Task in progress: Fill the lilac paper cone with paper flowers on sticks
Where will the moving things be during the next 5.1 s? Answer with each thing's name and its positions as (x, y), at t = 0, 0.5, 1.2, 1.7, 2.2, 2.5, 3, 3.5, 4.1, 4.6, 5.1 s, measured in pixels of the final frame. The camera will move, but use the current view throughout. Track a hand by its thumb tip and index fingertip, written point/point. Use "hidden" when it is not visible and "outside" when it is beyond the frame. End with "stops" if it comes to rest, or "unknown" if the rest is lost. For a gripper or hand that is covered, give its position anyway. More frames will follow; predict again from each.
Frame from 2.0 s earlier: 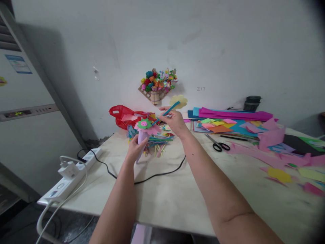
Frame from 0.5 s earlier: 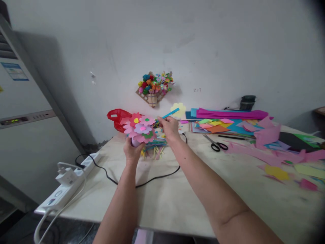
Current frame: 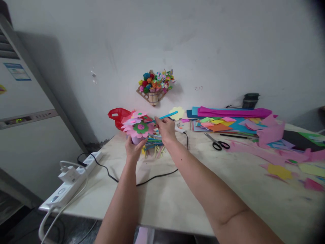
pale yellow paper flower on blue stick: (172, 114) (174, 107) (171, 113) (164, 114) (163, 114) (165, 115) (167, 118) (169, 120) (170, 120) (171, 120) hidden
right hand: (156, 115)/(158, 124) (158, 114)/(160, 122) (153, 118)/(156, 123) (148, 124)/(150, 125) (146, 131)/(146, 128) (147, 128)/(147, 129) (146, 127)/(148, 129) (142, 131)/(144, 130) (149, 123)/(147, 123) stops

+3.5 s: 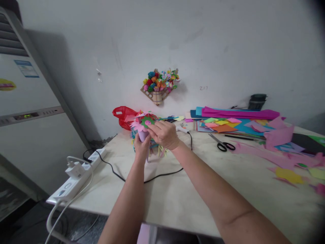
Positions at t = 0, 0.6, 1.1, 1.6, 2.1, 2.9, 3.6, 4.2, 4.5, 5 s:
lilac paper cone with pink frill and paper flowers: (144, 132) (144, 132) (144, 131) (144, 131) (145, 130) (146, 131) (144, 130) (137, 133) (141, 133) (144, 133)
pale yellow paper flower on blue stick: (175, 119) (176, 119) (176, 119) hidden hidden hidden hidden (168, 115) (173, 115) (169, 101)
left hand: (151, 134)/(146, 134) (151, 134)/(147, 134) (152, 136)/(146, 133) (150, 135)/(144, 132) (150, 136)/(144, 133) (152, 137)/(145, 135) (151, 135)/(144, 133) (140, 133)/(139, 132) (143, 134)/(143, 134) (145, 135)/(146, 135)
right hand: (148, 129)/(149, 128) (154, 121)/(153, 121) (153, 121)/(154, 122) (154, 119)/(154, 120) (155, 114)/(156, 119) (159, 113)/(159, 113) (152, 117)/(154, 111) (153, 117)/(155, 127) (161, 113)/(161, 120) (157, 106)/(160, 115)

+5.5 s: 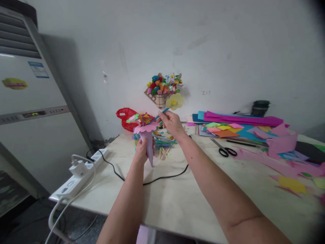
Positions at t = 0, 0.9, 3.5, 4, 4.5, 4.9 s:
lilac paper cone with pink frill and paper flowers: (146, 136) (152, 136) hidden (142, 141) stops
pale yellow paper flower on blue stick: (171, 106) (175, 102) (170, 146) (168, 148) (165, 143) (167, 134)
left hand: (146, 137)/(150, 137) (154, 137)/(154, 137) unknown
right hand: (158, 111)/(160, 121) (164, 111)/(168, 118) (157, 147)/(155, 148) (156, 146)/(154, 147) (157, 143)/(153, 141) (156, 136)/(156, 137)

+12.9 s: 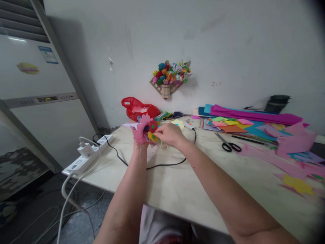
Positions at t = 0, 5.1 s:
pale yellow paper flower on blue stick: (177, 124) (175, 136)
right hand: (156, 132)/(156, 136) (171, 123)/(170, 133)

